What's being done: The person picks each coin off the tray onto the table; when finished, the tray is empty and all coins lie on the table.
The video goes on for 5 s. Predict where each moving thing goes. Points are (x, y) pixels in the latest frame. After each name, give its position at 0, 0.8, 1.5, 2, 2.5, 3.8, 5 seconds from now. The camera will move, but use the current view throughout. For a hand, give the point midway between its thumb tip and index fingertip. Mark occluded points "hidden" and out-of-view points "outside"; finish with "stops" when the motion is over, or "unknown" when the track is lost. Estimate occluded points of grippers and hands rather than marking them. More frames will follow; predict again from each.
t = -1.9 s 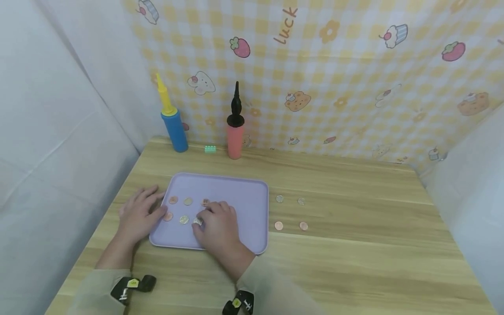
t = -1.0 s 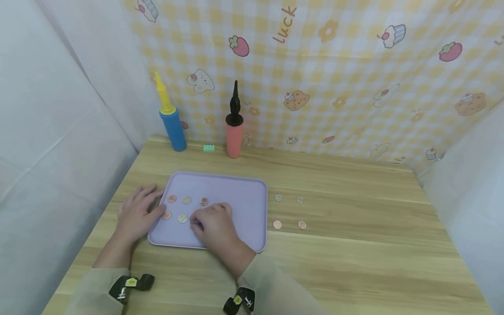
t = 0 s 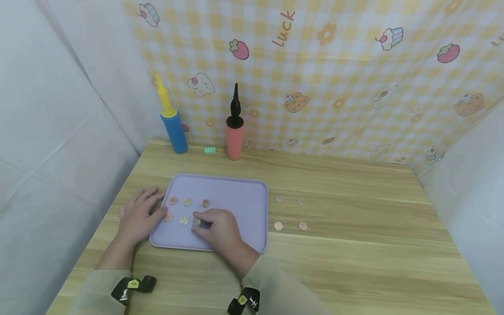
silver coin: (196, 222) (193, 226) (208, 226) (229, 227) (258, 224) (327, 223) (328, 227)
right hand: (188, 224) (185, 230) (200, 229) (220, 230) (250, 226) (322, 226) (325, 229)

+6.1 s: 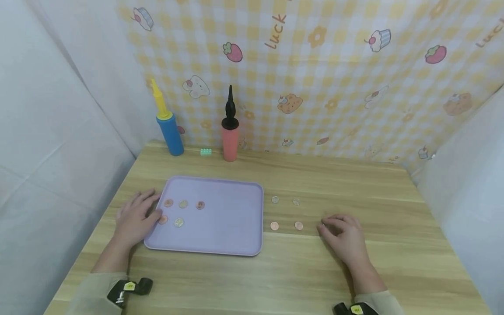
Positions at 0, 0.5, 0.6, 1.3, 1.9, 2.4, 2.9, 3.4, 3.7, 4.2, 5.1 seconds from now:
copper coin: (200, 205) (200, 205) (200, 205) (200, 205) (200, 205) (200, 205) (199, 205) (199, 216) stops
right hand: (320, 227) (310, 219) (306, 219) (260, 218) (240, 210) (211, 217) (194, 212) (194, 218) (195, 219) (190, 220) (189, 218)

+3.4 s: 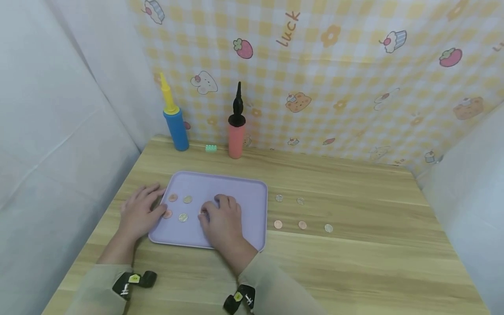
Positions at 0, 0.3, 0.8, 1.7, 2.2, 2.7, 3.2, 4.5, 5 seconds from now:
copper coin: (203, 213) (205, 213) (204, 213) (202, 214) (199, 219) (208, 215) (230, 212) hidden hidden
right hand: (198, 215) (200, 215) (195, 216) (194, 214) (191, 221) (199, 218) (223, 213) (325, 200) (321, 200)

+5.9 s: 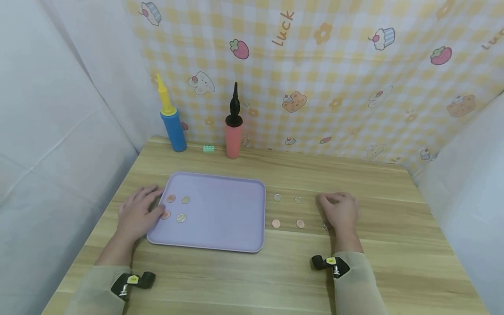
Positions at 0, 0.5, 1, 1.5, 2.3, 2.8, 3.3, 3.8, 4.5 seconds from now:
pale gold coin: (181, 218) (181, 218) (181, 218) (181, 218) (181, 218) (180, 216) (185, 223) (187, 229) hidden
right hand: (320, 196) (316, 194) (276, 194) (235, 210) (202, 220) (179, 218) (179, 226) (181, 230) (176, 234)

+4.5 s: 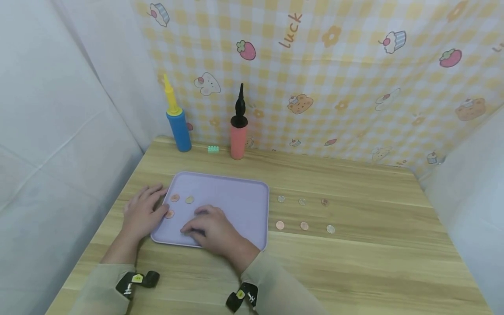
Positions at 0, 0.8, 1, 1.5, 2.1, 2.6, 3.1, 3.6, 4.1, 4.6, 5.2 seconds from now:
pale gold coin: hidden hidden hidden (190, 228) (190, 226) (191, 230) (205, 228) (250, 222) (285, 221) (320, 223) (352, 229)
right hand: (181, 234) (180, 233) (180, 233) (182, 230) (183, 227) (182, 234) (198, 230) (242, 225) (278, 224) (314, 226) (348, 232)

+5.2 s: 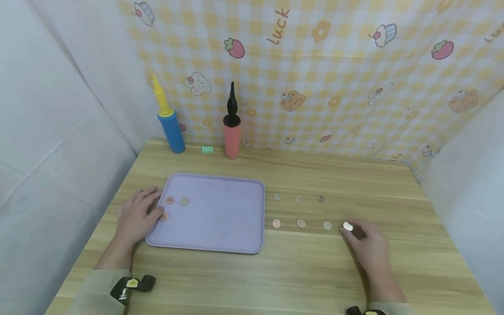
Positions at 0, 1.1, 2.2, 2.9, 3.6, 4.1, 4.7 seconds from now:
right hand: (344, 228) (344, 230) (343, 226) (315, 220) (264, 212) (235, 210) (217, 211)

